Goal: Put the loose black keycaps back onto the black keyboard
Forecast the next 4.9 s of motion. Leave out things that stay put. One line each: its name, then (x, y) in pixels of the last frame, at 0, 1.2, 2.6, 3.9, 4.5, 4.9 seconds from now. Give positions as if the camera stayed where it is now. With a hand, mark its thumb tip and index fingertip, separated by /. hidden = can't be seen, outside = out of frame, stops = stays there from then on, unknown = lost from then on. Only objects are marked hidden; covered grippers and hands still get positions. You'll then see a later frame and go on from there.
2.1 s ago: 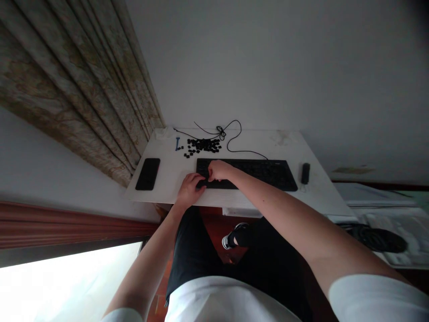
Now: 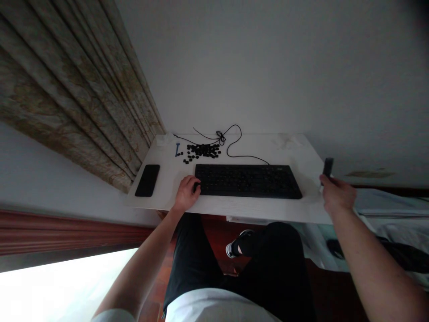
slim black handheld tool: (327, 170) (220, 170) (206, 174) (207, 174) (208, 174) (210, 172)
left hand: (198, 186)/(200, 184) (205, 190)/(205, 188) (202, 189)/(204, 186) (207, 192)/(207, 186) stops
right hand: (319, 176)/(319, 178) (204, 175)/(209, 180) (204, 185)/(203, 185) (201, 185)/(201, 184) (205, 184)/(204, 183) (204, 183)/(204, 181)

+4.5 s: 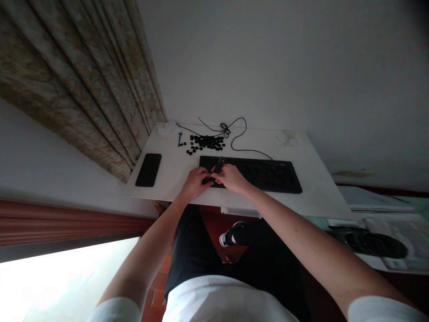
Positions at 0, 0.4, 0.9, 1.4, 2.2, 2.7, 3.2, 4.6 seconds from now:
slim black handheld tool: (219, 165) (222, 162) (224, 164) (225, 167) (326, 163) (305, 169) stops
right hand: (211, 176)/(210, 175) (211, 175)/(211, 173) (212, 175)/(211, 174) (213, 176)/(211, 175) (308, 169)/(310, 176) (301, 174)/(313, 174) (212, 180)/(211, 183) (213, 181)/(213, 181)

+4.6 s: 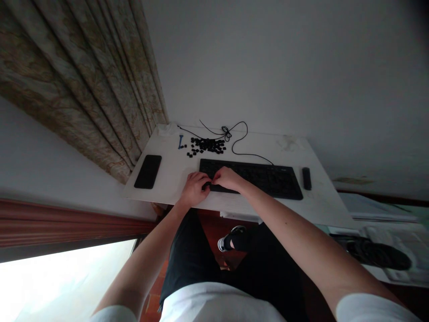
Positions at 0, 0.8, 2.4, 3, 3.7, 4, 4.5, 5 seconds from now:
black keycap: hidden hidden hidden (194, 154) (195, 150) (214, 164) (248, 182) (257, 204)
left hand: (207, 186)/(212, 184) (209, 186)/(213, 183) (211, 190)/(217, 188) (200, 166)/(204, 163) (199, 152)/(198, 151) (209, 164)/(209, 163) (244, 183)/(240, 180) (256, 206)/(259, 206)
right hand: (213, 185)/(213, 185) (214, 184)/(214, 184) (331, 184)/(325, 185) (328, 184)/(323, 186) (327, 184)/(322, 185) (328, 184)/(323, 186) (270, 187)/(263, 181) (264, 206)/(257, 200)

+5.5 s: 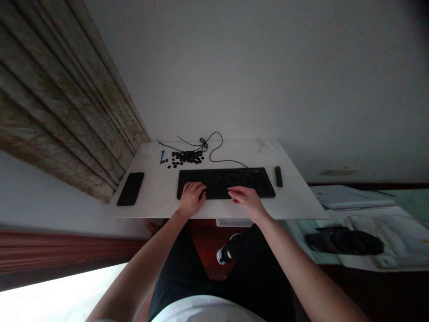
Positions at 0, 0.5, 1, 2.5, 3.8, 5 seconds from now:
black keycap: (229, 190) (221, 186) (219, 186) (220, 186) hidden hidden
left hand: (204, 193)/(207, 189) (206, 194)/(208, 188) (206, 194)/(209, 188) (206, 194)/(208, 188) (206, 194)/(209, 188) (177, 162)/(180, 160)
right hand: (227, 192)/(226, 191) (220, 189)/(218, 190) (220, 189)/(218, 190) (219, 189)/(220, 188) (269, 174)/(269, 177) (269, 180)/(267, 184)

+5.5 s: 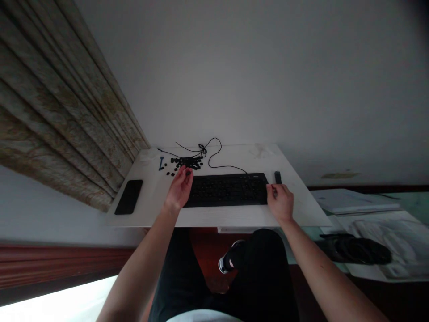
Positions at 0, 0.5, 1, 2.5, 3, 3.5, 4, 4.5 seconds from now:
black keycap: (188, 172) (212, 188) (209, 197) (180, 179) stops
left hand: (184, 172)/(184, 169) (211, 190)/(208, 183) (211, 198)/(209, 192) (178, 181)/(181, 179) (178, 181)/(181, 180) (180, 182)/(181, 180) (179, 182)/(181, 181) (180, 180)/(182, 177)
right hand: (268, 187)/(268, 190) (210, 191)/(211, 190) (206, 202)/(206, 201) (180, 179)/(181, 180) (180, 179)/(183, 180) stops

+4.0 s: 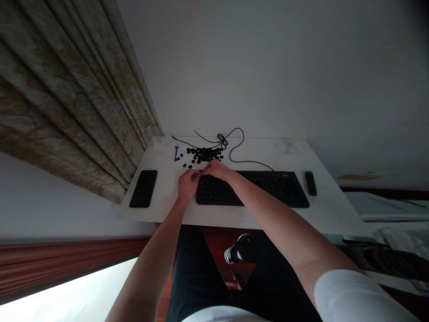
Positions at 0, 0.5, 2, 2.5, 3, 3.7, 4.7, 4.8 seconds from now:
black keycap: (190, 166) (190, 166) (190, 166) (194, 163) (222, 177) (252, 210) (237, 205) (228, 204)
left hand: (198, 176)/(200, 175) (199, 173)/(200, 170) (192, 169)/(191, 164) (196, 166)/(198, 164) (222, 180)/(219, 175) (253, 209)/(250, 208) (193, 191)/(195, 189) (193, 192)/(195, 190)
right hand: (202, 175)/(203, 175) (202, 175)/(204, 176) (330, 183)/(322, 188) (330, 182)/(323, 189) unknown

